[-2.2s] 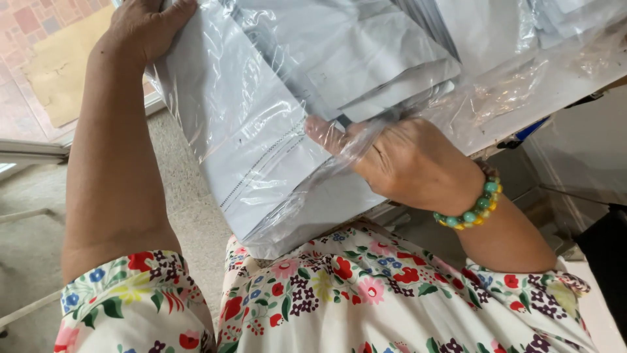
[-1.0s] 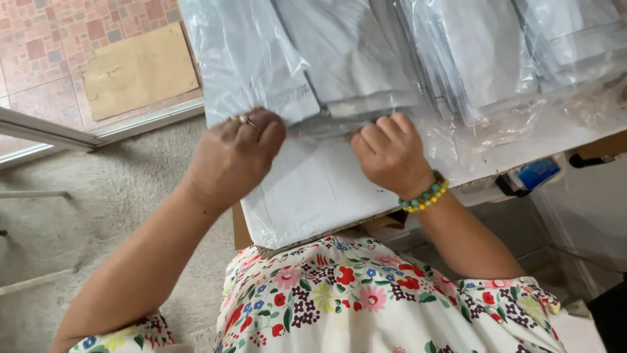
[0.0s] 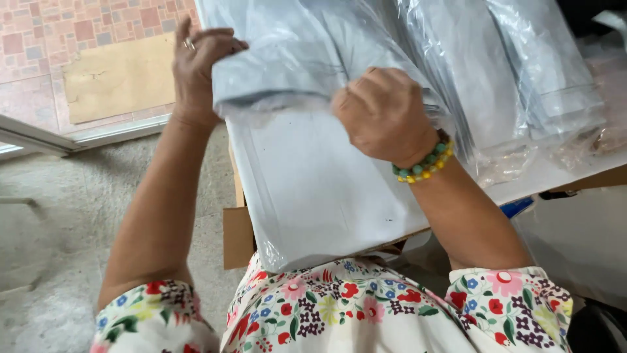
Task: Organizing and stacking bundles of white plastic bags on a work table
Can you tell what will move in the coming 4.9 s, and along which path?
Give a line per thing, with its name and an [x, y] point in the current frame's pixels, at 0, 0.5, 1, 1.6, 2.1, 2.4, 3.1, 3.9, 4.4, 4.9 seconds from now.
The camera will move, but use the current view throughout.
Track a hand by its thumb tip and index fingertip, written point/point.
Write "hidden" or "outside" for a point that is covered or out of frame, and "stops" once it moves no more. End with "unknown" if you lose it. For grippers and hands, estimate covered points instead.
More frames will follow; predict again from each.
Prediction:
clear plastic pack of white pouches: [318, 54] [409, 73] [355, 99] [352, 97] [342, 99] [352, 104] [337, 114] [344, 119] stops
left hand: [251, 78]/[242, 42] [433, 70]/outside [385, 123]/[367, 95] [394, 191]/[392, 174] [434, 196]/[414, 184] [324, 17]/[311, 21] [299, 39]/[288, 41] [291, 52]/[289, 49] [290, 56]/[287, 52] [286, 56]/[280, 52]
right hand: [343, 96]/[350, 99] [505, 98]/[513, 101] [430, 188]/[426, 196] [418, 187]/[419, 187] [389, 201]/[388, 200] [382, 193]/[397, 162] [397, 185]/[380, 162] [395, 203]/[405, 184] [415, 197]/[422, 194] [421, 222]/[412, 218]

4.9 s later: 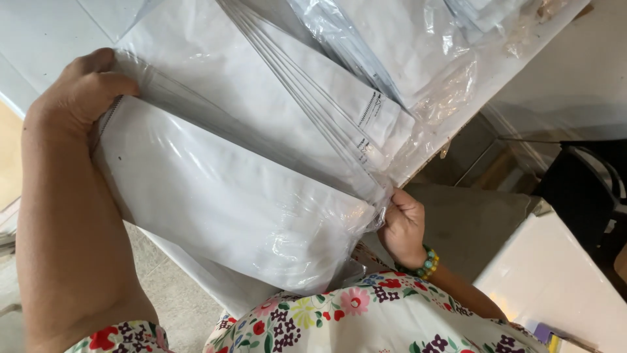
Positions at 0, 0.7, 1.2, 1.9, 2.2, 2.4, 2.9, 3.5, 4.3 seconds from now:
clear plastic pack of white pouches: [250, 137] [252, 138] [256, 140] [252, 139] [251, 135] [254, 136] [250, 135] [234, 140] [228, 145]
left hand: [128, 93]/[119, 87] [132, 97]/[117, 94] [133, 103]/[116, 98] [138, 105]/[126, 100] [139, 100]/[127, 98] [140, 102]/[126, 99] [140, 100]/[121, 91] [126, 69]/[103, 52] [247, 131]/[214, 87]
right hand: [382, 199]/[371, 200] [379, 175]/[375, 169] [387, 167]/[383, 185] [365, 185]/[342, 167] [367, 190]/[360, 162] [370, 192]/[372, 163] [374, 195]/[371, 170] [331, 213]/[322, 196] [316, 212]/[316, 182]

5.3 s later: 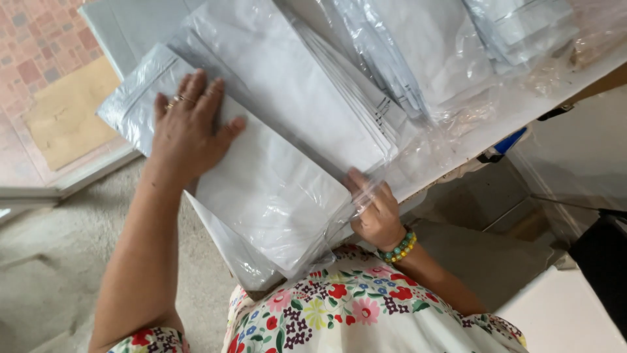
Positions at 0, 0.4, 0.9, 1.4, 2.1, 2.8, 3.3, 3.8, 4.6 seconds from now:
clear plastic pack of white pouches: [260, 127] [258, 115] [256, 117] [251, 138] [252, 141] [236, 132] [235, 128] [232, 127] [226, 124]
left hand: [246, 123]/[221, 81] [365, 143]/[358, 115] [342, 194]/[351, 193] [372, 231]/[350, 201] [374, 216]/[365, 169] [371, 220]/[365, 176] stops
right hand: [348, 200]/[343, 185] [350, 190]/[354, 164] [364, 176]/[360, 174] [351, 200]/[348, 206] [382, 174]/[387, 171] [383, 173]/[379, 173] [375, 180]/[381, 166] [375, 173]/[374, 163] [354, 169]/[360, 177]

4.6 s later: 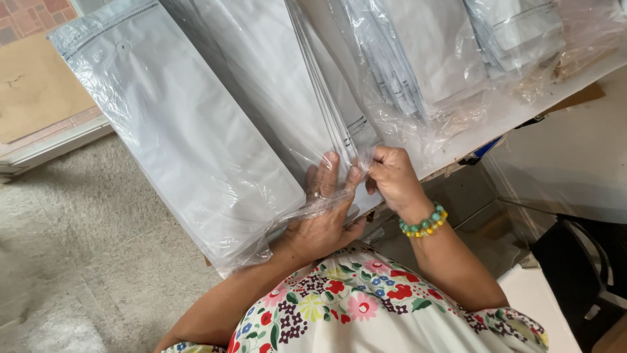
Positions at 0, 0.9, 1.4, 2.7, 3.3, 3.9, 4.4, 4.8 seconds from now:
clear plastic pack of white pouches: [218, 103] [222, 105] [227, 100] [232, 104] [237, 97] [241, 95] stops
left hand: [362, 217]/[358, 168] [353, 210]/[362, 167] [351, 201]/[357, 167] [321, 184]/[340, 154] [318, 167]/[329, 136] [310, 168]/[320, 118] [316, 156]/[349, 130] [331, 170]/[329, 116]
right hand: [349, 160]/[354, 169] [366, 153]/[368, 172] [369, 158]/[378, 138] [370, 154]/[354, 141] [366, 156]/[350, 138] [373, 155]/[358, 135] [373, 153]/[360, 134] [374, 154]/[360, 140]

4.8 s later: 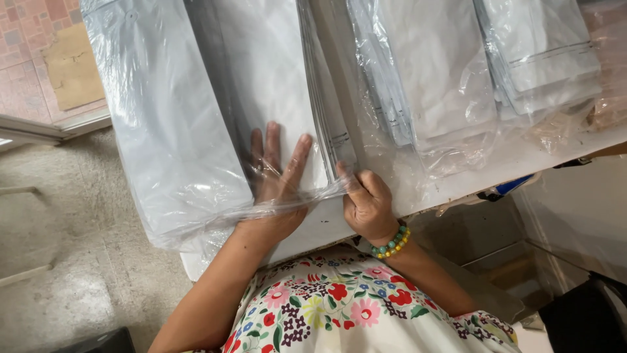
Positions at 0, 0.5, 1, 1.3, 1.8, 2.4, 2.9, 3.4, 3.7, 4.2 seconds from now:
clear plastic pack of white pouches: [223, 103] [224, 104] [233, 116] [213, 123] [213, 114] [217, 113] [218, 114] [223, 112] [229, 109] [228, 105]
left hand: [313, 189]/[311, 137] [315, 191]/[321, 156] [237, 218]/[235, 212] [222, 212]/[224, 211] [229, 223]/[215, 208] [178, 180]/[126, 135] [151, 178]/[128, 140] [168, 171]/[150, 138] [181, 171]/[166, 132] [197, 153]/[185, 106]
right hand: [355, 182]/[339, 166] [361, 174]/[348, 154] [369, 175]/[355, 154] [333, 237]/[323, 228] [283, 204]/[286, 178] [275, 189]/[273, 203] [279, 194]/[284, 207] [281, 194]/[280, 206] [295, 201]/[296, 213] [300, 198]/[300, 211]

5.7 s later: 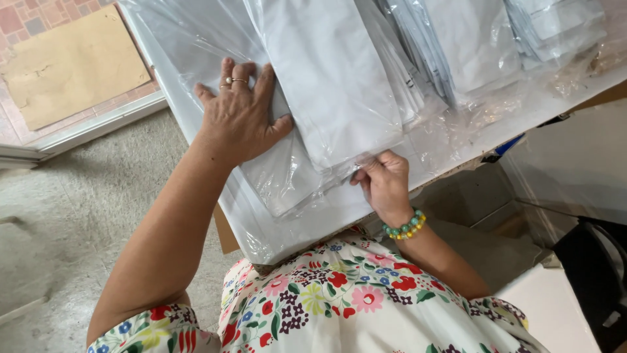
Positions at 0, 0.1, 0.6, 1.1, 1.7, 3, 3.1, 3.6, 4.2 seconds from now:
clear plastic pack of white pouches: [289, 78] [291, 75] [297, 76] [297, 76] [297, 78] [283, 78] [289, 76] [283, 58] [295, 76]
left hand: [295, 117]/[269, 65] [291, 118]/[270, 76] [294, 121]/[279, 72] [298, 126]/[293, 85] [331, 165]/[322, 118] [344, 169]/[316, 96] [350, 205]/[334, 127] [288, 193]/[305, 156] [321, 182]/[301, 126]
right hand: [360, 157]/[362, 169] [371, 150]/[374, 163] [382, 136]/[381, 152] [371, 152]/[369, 155] [378, 135]/[385, 145] [364, 140]/[371, 108] [348, 134]/[346, 78] [369, 156]/[370, 130] [429, 129]/[415, 96]

